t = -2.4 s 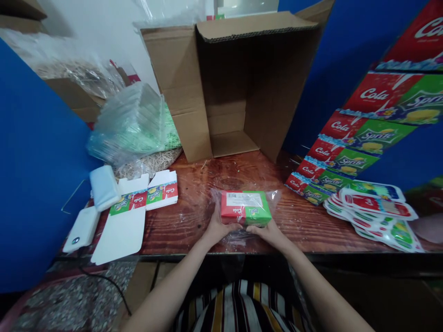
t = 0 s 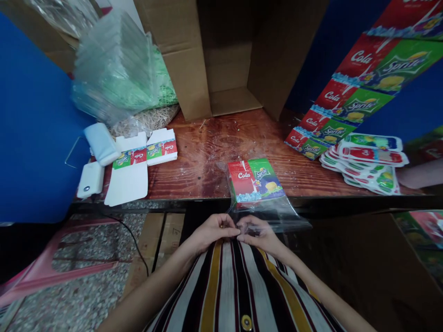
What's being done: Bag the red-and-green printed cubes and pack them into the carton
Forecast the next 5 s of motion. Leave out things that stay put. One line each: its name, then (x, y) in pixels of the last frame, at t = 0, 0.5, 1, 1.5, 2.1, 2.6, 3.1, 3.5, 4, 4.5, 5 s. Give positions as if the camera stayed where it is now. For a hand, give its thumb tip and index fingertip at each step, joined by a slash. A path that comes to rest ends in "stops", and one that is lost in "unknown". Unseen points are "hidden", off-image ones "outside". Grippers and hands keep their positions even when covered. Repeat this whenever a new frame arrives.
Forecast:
left hand: (241, 233)/(234, 231) (241, 232)/(238, 230) (243, 228)/(239, 232) (242, 230)/(235, 230) (243, 230)/(236, 232) (244, 227)/(233, 226) (243, 228)/(240, 225) (246, 230)/(248, 225) (246, 217)/(244, 216) (247, 225)/(240, 224) (246, 229)/(240, 228)
right hand: (239, 239)/(238, 228) (237, 237)/(241, 240) (248, 234)/(246, 225) (240, 233)/(242, 236) unknown

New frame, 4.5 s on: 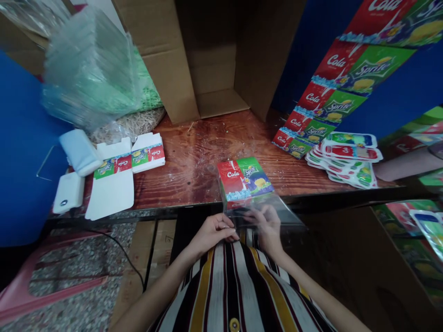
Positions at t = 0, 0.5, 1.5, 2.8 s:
red-and-green Cola/Sprite box in clear bag: (244, 181) (246, 182) (246, 181) (233, 154)
left hand: (238, 230)/(231, 229) (237, 234)/(231, 232) (233, 230)/(230, 232) (216, 157)/(213, 151)
right hand: (253, 209)/(261, 214) (243, 215)/(242, 219) (280, 210)/(274, 210) (257, 147)/(256, 150)

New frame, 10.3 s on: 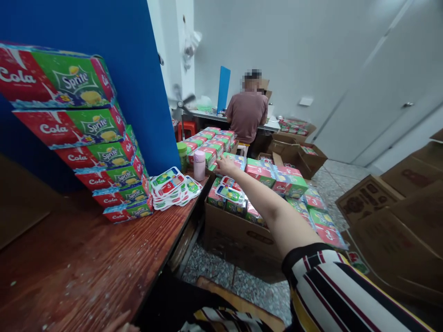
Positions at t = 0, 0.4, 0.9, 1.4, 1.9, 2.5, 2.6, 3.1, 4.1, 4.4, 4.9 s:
red-and-green Cola/Sprite box: (55, 79) (55, 79) (55, 79) (55, 79) (55, 79) (55, 79) (50, 75) (25, 177) outside outside outside
right hand: (214, 171)/(216, 162) (215, 172)/(217, 164) (198, 170)/(199, 158) (148, 275)/(128, 291) (128, 267)/(99, 289) (119, 64)/(113, 84) (106, 57)/(91, 80) unknown

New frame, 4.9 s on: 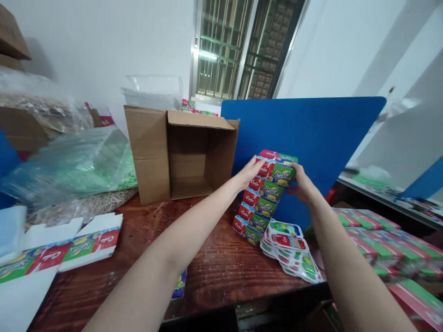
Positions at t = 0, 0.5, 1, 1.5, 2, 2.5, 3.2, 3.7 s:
red-and-green Cola/Sprite box: (179, 284) (179, 284) (179, 284) (179, 284) (162, 269) (152, 271) (146, 277) (154, 272)
red-and-green Cola/Sprite box: (276, 169) (255, 196) (236, 263) (232, 263) (225, 263) (225, 263) (225, 263) (209, 259)
left hand: (266, 155)/(264, 154) (228, 188)/(224, 182) (225, 270)/(213, 247) (189, 282)/(193, 256) (147, 265)/(149, 252) (146, 290)/(141, 282) (128, 309)/(96, 301) (150, 293)/(160, 251)
right hand: (293, 162)/(284, 169) (263, 222)/(277, 201) (241, 287)/(254, 267) (240, 284)/(250, 262) (176, 303)/(188, 268) (159, 285)/(150, 259) (243, 274)/(263, 238) (218, 278)/(218, 235)

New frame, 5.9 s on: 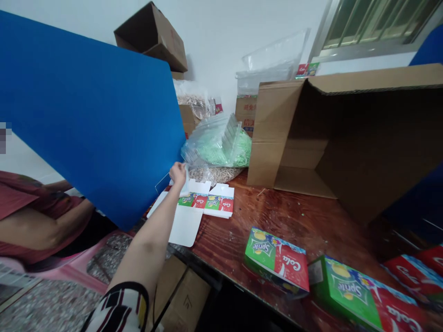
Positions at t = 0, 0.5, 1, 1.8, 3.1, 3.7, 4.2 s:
clear plastic bag: (181, 175) (295, 177) outside outside hidden outside outside
left hand: (186, 164)/(184, 166) (287, 221)/(286, 225) (385, 308)/(365, 218) (365, 297)/(358, 286) outside outside outside

